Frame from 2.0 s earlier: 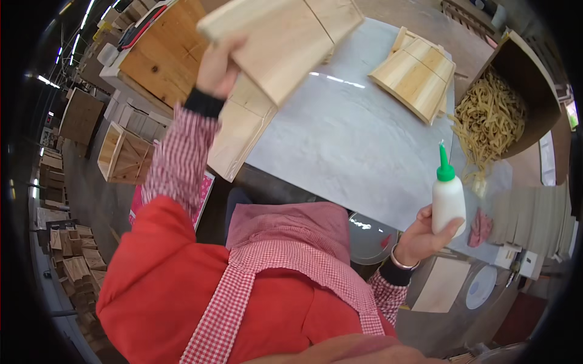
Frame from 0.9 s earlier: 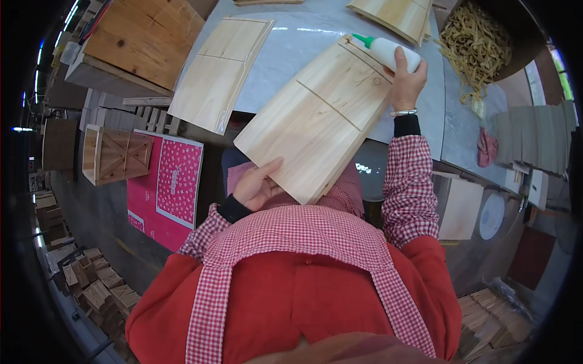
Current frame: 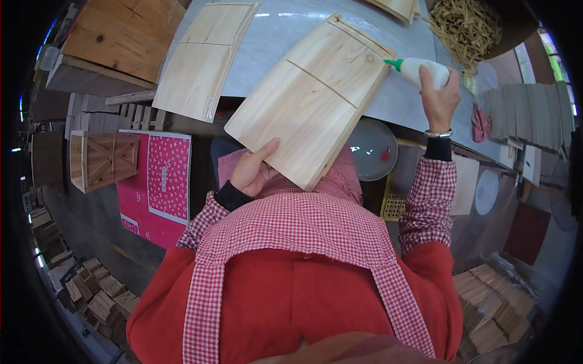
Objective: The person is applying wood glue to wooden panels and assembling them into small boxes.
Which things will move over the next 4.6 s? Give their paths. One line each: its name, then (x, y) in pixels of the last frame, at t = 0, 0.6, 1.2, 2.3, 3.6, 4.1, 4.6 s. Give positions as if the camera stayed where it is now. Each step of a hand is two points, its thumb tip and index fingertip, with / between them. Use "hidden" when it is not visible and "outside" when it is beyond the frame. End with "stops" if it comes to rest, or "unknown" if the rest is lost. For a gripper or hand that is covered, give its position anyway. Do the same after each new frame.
white glue bottle with green nozzle: (421, 72) (332, 70) (414, 124) (421, 94) (413, 108) (430, 104) (381, 34)
pale grooved wooden panel: (308, 102) (302, 110) (309, 106) (316, 85) outside outside outside
left hand: (276, 142)/(277, 135) (278, 142)/(280, 135) (269, 136)/(271, 129) (257, 116)/(267, 105) (230, 20)/(236, 14) outside (248, 136)/(259, 139)
right hand: (422, 66)/(438, 69) (337, 65)/(358, 62) (427, 124)/(433, 123) (438, 90)/(433, 90) (435, 114)/(428, 102) (450, 115)/(443, 105) (384, 32)/(394, 36)

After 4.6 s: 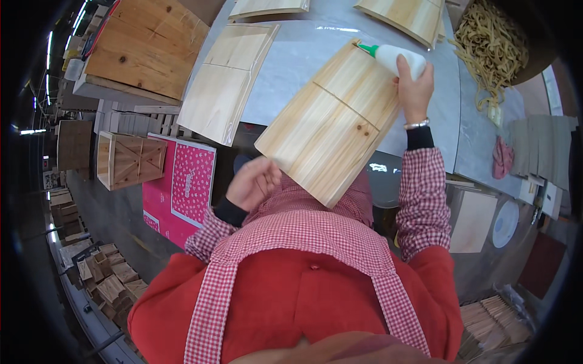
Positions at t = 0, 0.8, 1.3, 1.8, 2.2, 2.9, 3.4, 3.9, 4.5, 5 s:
white glue bottle with green nozzle: (397, 60) (440, 97) (349, 92) (419, 151) (455, 133) (441, 137) (406, 189) (402, 189) (502, 147) (500, 151)
grooved wooden panel with dark knot: (330, 126) (330, 125) (331, 129) (331, 124) (337, 120) (339, 113) (328, 105) (330, 91) (333, 84) (334, 66)
left hand: (259, 161)/(270, 165) (298, 153)/(310, 147) (304, 154)/(319, 149) (308, 160)/(315, 149) (299, 156)/(310, 145) (297, 148)/(307, 137) (297, 118)/(310, 107) (302, 110)/(312, 96) (286, 125)/(303, 116) (283, 120)/(299, 109)
right hand: (400, 58)/(412, 61) (442, 92)/(456, 93) (353, 88)/(374, 82) (425, 145)/(440, 140) (463, 133)/(458, 131) (450, 130)/(448, 132) (420, 175)/(425, 164) (413, 180)/(421, 167) (492, 147)/(505, 162) (506, 167)/(509, 166)

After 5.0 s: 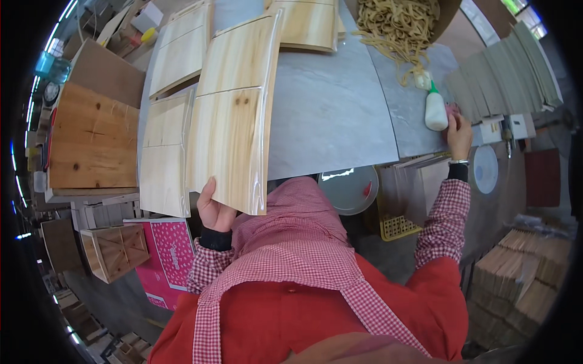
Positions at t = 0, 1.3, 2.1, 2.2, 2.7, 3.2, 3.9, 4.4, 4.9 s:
grooved wooden panel with dark knot: (232, 114) (182, 153) (209, 125) (211, 124) (225, 123) (230, 116) (233, 114) (235, 116) (228, 123)
grooved wooden panel with yellow stripe: (308, 24) (300, 82) (293, 132) (293, 132) (298, 130) stops
thin grey-beige square board: hidden hidden hidden hidden hidden hidden (531, 51) (294, 52) (284, 42)
left hand: (209, 180)/(222, 163) (183, 225)/(181, 197) (224, 180)/(213, 162) (225, 180)/(215, 161) (243, 186)/(240, 175) (238, 184)/(220, 165) (243, 182)/(231, 166) (250, 179)/(242, 162) (244, 184)/(239, 170)
right hand: (453, 117)/(456, 114) (315, 127)/(301, 106) (308, 187)/(282, 169) (307, 187)/(281, 170) (306, 189)/(286, 168) (444, 115)/(446, 115) (540, 51)/(543, 52) (328, 36)/(324, 31) (304, 29)/(310, 18)

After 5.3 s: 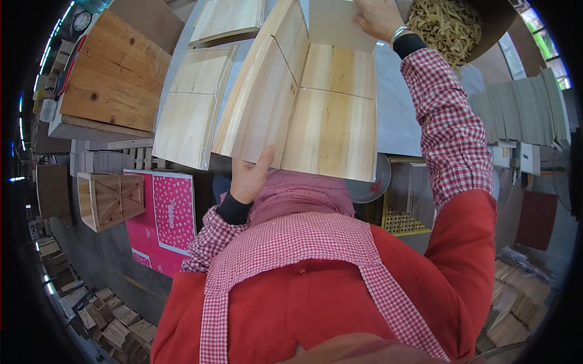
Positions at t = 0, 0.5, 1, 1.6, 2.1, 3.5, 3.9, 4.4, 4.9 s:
grooved wooden panel with dark knot: (264, 86) (265, 91) (277, 88) (255, 79) (255, 79) (278, 90) (281, 86) (284, 80) (269, 120)
thin pinkish-tan square board: (457, 201) (457, 201) (457, 201) (457, 201) (429, 199) (326, 66) (327, 65) (322, 62) (320, 63)
left hand: (271, 150)/(270, 138) (272, 153)/(271, 142) (279, 163)/(272, 146) (259, 181)/(261, 173) (419, 199)/(421, 196) (290, 150)/(276, 128) (285, 147)/(276, 136) (286, 156)/(276, 124) (220, 22)/(228, 24)
right hand: (359, 14)/(363, 6) (357, 18)/(360, 9) (347, 19)/(357, 7) (443, 107)/(459, 107) (431, 204)/(447, 197) (350, 59)/(364, 43) (347, 62)/(364, 49) (347, 64)/(362, 50) (348, 67)/(360, 52)

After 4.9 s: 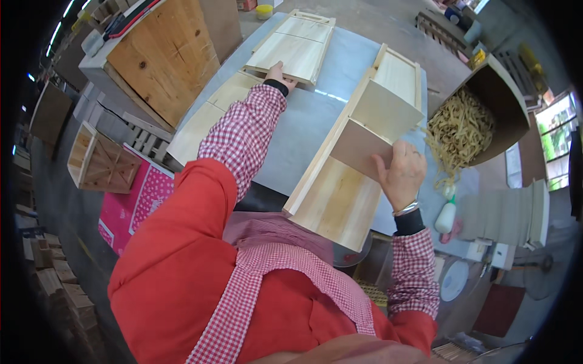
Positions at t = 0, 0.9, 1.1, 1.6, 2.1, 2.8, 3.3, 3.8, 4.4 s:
pale grooved wooden panel: (293, 50) (405, 10) (405, 34) (477, 205) (381, 237) (389, 220) (388, 218) (384, 211) (374, 208)
thin pinkish-tan square board: (361, 150) (376, 154) (376, 154) (376, 154) (376, 154) (376, 154) (376, 154) (376, 154) (348, 169)
left hand: (280, 60)/(285, 65) (370, 20)/(396, 24) (392, 95)/(412, 92) (389, 125)/(397, 119) (337, 124)/(340, 119) (316, 95)/(315, 94) (322, 95)/(321, 96) (335, 96)/(334, 97) (333, 142)/(332, 136)
right hand: (379, 159)/(394, 150) (373, 140)/(390, 99) (377, 135)/(392, 79) (460, 249)/(474, 243) (368, 250)/(375, 243) (361, 233)/(365, 227) (354, 241)/(360, 232) (353, 239)/(359, 230) (355, 231)/(358, 227)

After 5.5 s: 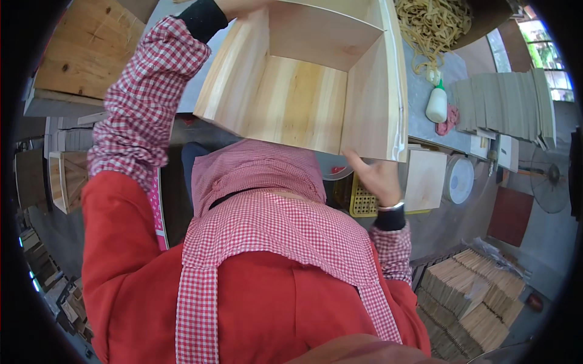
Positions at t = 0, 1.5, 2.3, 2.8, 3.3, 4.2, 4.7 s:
pale grooved wooden panel: (375, 86) (362, 124) stops
thin pinkish-tan square board: (321, 36) (338, 18) hidden hidden hidden hidden hidden
pale wooden panel with framed back: hidden (143, 77) hidden (112, 96) (110, 117) (355, 53) (356, 49)
left hand: outside (148, 98)/(149, 93) (260, 22)/outside (219, 97)/(205, 36) (231, 92)/(230, 48) (214, 83)/(219, 47) (213, 95)/(219, 55)
right hand: (355, 150)/(360, 136) (417, 89)/(418, 87) (333, 33)/outside (382, 90)/(358, 45) (364, 95)/(336, 51) (344, 98)/(343, 62) (403, 140)/(425, 112)

